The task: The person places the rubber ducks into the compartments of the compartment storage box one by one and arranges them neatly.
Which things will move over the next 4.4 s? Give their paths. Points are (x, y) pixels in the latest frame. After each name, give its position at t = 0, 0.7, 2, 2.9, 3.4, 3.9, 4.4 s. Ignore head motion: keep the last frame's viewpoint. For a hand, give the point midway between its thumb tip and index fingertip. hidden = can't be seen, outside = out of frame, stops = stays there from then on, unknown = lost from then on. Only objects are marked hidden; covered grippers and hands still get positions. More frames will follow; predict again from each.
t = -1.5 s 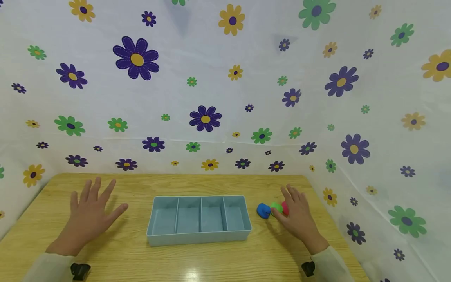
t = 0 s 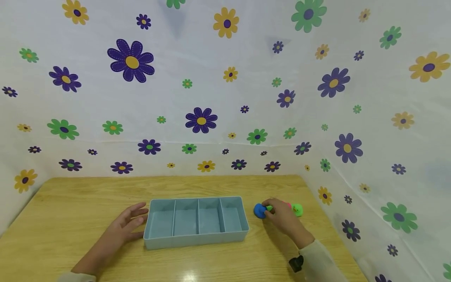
blue rubber duck: (260, 211) (260, 211) (241, 197) (179, 205) (163, 214) (160, 222) (160, 223)
right hand: (263, 208) (261, 208) (243, 196) (182, 204) (165, 212) (161, 216) (160, 218)

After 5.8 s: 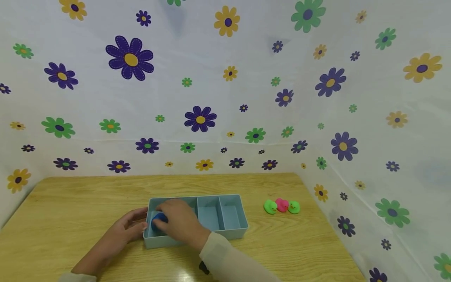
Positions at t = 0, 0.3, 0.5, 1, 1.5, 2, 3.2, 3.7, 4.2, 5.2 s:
green rubber duck: (270, 207) (270, 207) (270, 207) (270, 207) (270, 207) (269, 206) (272, 212) (269, 203) (257, 191) (198, 204)
right hand: (159, 213) (167, 210) (188, 205) (252, 190) (272, 202) (271, 204) (271, 209) (268, 202) (256, 193) (201, 205)

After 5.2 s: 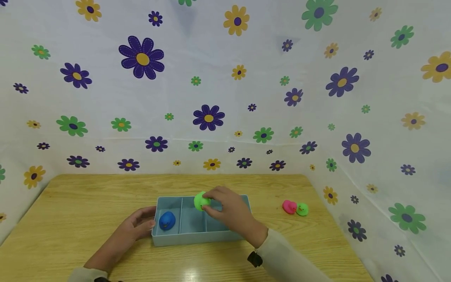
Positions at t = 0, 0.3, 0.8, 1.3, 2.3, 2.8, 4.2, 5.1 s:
green rubber duck: (202, 201) (192, 209) (193, 214) stops
pink rubber duck: (290, 207) (290, 207) (290, 207) (290, 207) (290, 207) (290, 207) (289, 207) (278, 201)
right hand: (204, 202) (194, 208) (193, 210) (192, 212) (195, 208) (243, 192) (290, 204) (279, 199)

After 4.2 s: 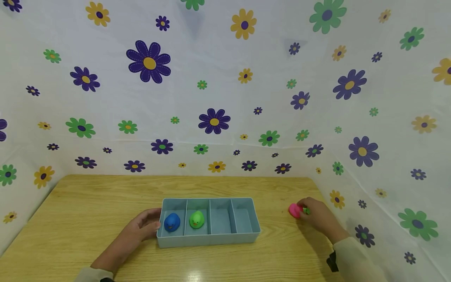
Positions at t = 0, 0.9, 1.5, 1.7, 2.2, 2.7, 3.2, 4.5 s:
pink rubber duck: (295, 211) (284, 205) (256, 202) (246, 204) (225, 210) (221, 215) (221, 219) (220, 220)
right hand: (296, 208) (285, 203) (259, 202) (248, 203) (228, 209) (222, 213) (222, 216) (222, 217)

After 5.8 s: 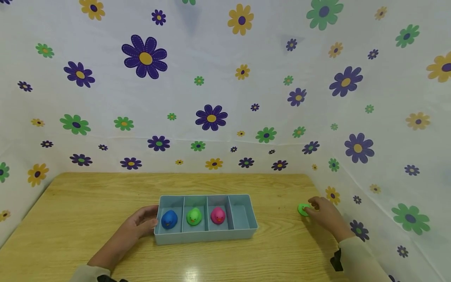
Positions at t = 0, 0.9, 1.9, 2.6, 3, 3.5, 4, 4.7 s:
green rubber duck: (304, 209) (303, 209) (301, 208) (267, 196) (249, 202) (243, 204) (242, 208) (239, 212)
right hand: (305, 203) (302, 205) (301, 204) (270, 199) (252, 204) (244, 205) (242, 208) (239, 210)

